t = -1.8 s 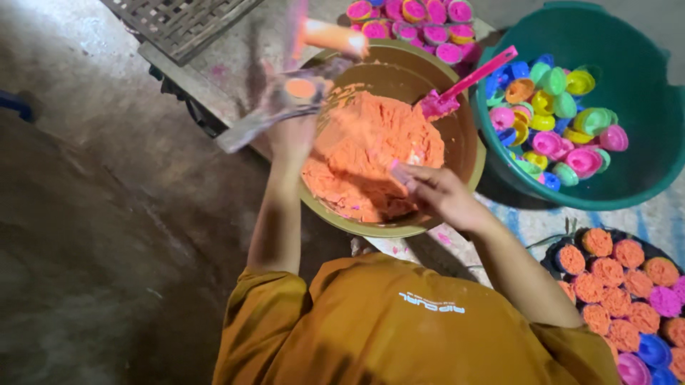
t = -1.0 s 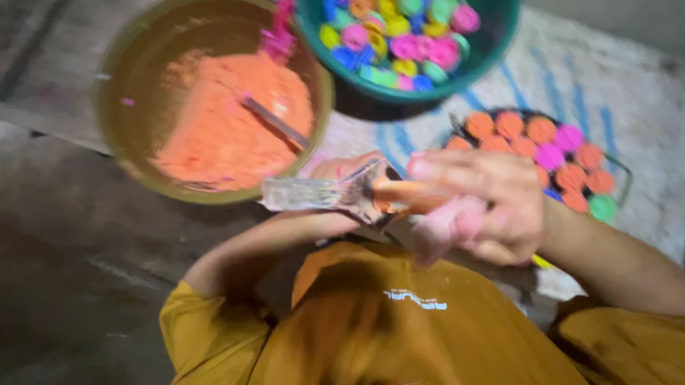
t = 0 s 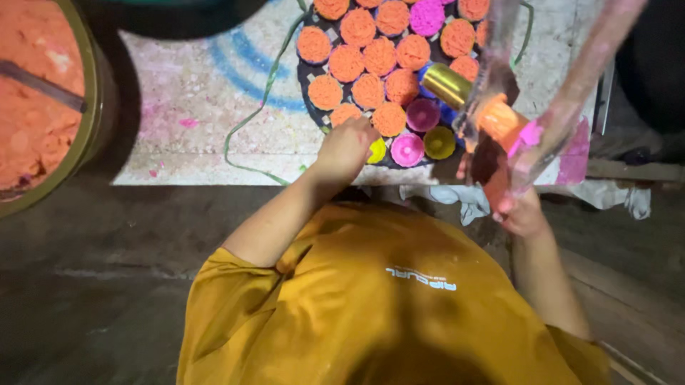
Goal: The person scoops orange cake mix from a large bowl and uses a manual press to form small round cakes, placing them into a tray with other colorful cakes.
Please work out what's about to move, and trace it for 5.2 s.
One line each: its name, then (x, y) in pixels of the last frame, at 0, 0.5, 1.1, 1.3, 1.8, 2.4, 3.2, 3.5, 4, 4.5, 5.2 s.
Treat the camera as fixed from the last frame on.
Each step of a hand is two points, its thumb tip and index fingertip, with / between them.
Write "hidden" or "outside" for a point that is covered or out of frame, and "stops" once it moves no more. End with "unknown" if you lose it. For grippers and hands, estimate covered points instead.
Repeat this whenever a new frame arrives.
manual lever dough press: (501, 115) (502, 129) (415, 155) (422, 138) (397, 119) (398, 110) (401, 102) (423, 101) (453, 113) (458, 116) (459, 107)
left hand: (369, 153)/(374, 142) (391, 170)/(370, 156) (330, 79)/(389, 40) (343, 80)/(364, 57) (317, 71)/(331, 65) (320, 55)/(340, 52) (324, 36)/(351, 39) (363, 72)/(390, 86) (393, 79)/(412, 53) (393, 40)/(412, 61) (399, 40)/(415, 57)
right hand: (505, 208)/(480, 148) (496, 209)/(480, 153) (484, 170)/(432, 195) (489, 152)/(454, 178) (446, 143)/(448, 174) (445, 135)/(449, 168) (452, 128)/(454, 160) (475, 131)/(454, 157) (515, 141)/(476, 171) (504, 137)/(496, 175) (500, 127)/(501, 159)

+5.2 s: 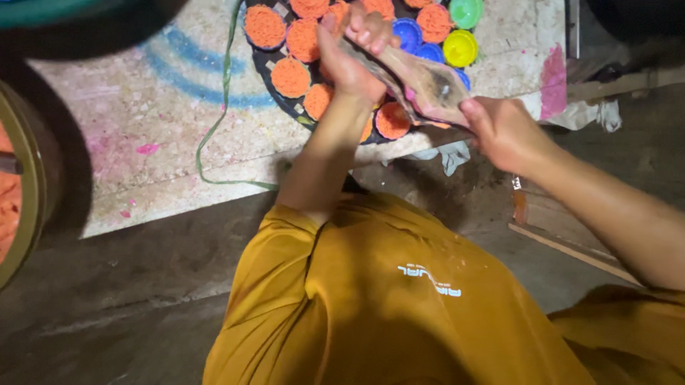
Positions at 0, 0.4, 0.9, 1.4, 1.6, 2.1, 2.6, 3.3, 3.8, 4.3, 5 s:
manual lever dough press: (415, 86) (416, 85) (415, 77) (459, 61) (497, 71) (270, 359) outside outside outside outside outside
left hand: (329, 14)/(353, 33) (328, 13)/(352, 31) outside/(363, 12) (359, 128)/(372, 87) (368, 150)/(379, 112) (315, 351)/(320, 328) outside outside outside outside outside
right hand: (464, 103)/(470, 134) (464, 103)/(467, 130) (474, 97)/(474, 128) (507, 102)/(468, 119) (523, 125)/(474, 120) (349, 318)/(332, 278) outside outside outside outside outside

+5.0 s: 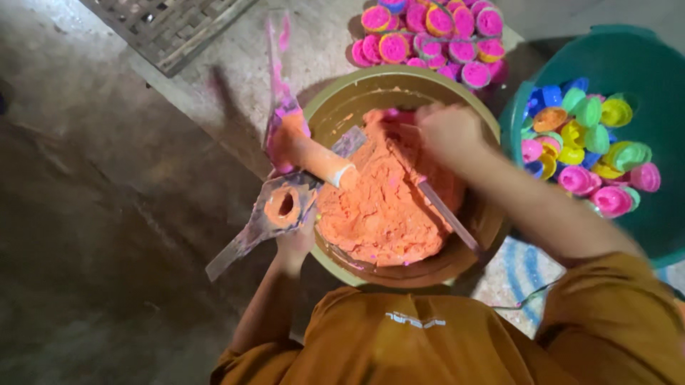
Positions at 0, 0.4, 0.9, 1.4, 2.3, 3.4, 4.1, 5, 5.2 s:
manual lever dough press: (289, 176) (289, 175) (284, 176) (288, 169) (283, 168) (394, 210) (371, 176) (352, 157) (364, 145)
flat metal spatula knife: (451, 218) (451, 218) (451, 218) (451, 218) (432, 132) (549, 206) (485, 229) (443, 238) (448, 249)
pink plastic spatula: (412, 118) (397, 130) (378, 133) (470, 147) (506, 136) stops
left hand: (315, 207)/(314, 195) (314, 202)/(315, 195) (311, 201)/(311, 191) (314, 195)/(312, 185) (303, 185)/(293, 169) (408, 227)/(395, 193) (378, 192)/(367, 152) (362, 164)/(324, 116) (351, 148)/(333, 104)
right hand: (439, 127)/(436, 118) (404, 147)/(395, 138) (398, 144)/(384, 131) (491, 155)/(497, 154) (406, 139)/(410, 139) (482, 219)/(467, 199) (445, 229)/(441, 216) (431, 220)/(425, 193) (438, 236)/(426, 212)

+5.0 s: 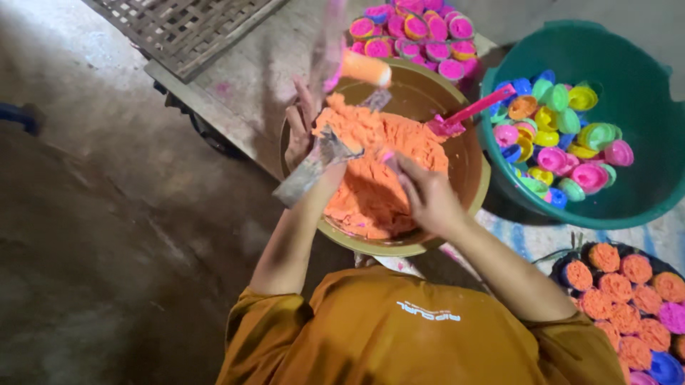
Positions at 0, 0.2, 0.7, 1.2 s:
manual lever dough press: (330, 123) (342, 117) (353, 145) (344, 159)
flat metal spatula knife: (412, 190) (418, 201) (536, 151) (502, 185)
left hand: (340, 132)/(303, 86) (332, 122)/(312, 81) (354, 151)/(344, 102) (359, 176)/(353, 150)
right hand: (402, 177)/(396, 155) (410, 193)/(398, 173) (458, 163)/(446, 150) (449, 198)/(444, 182)

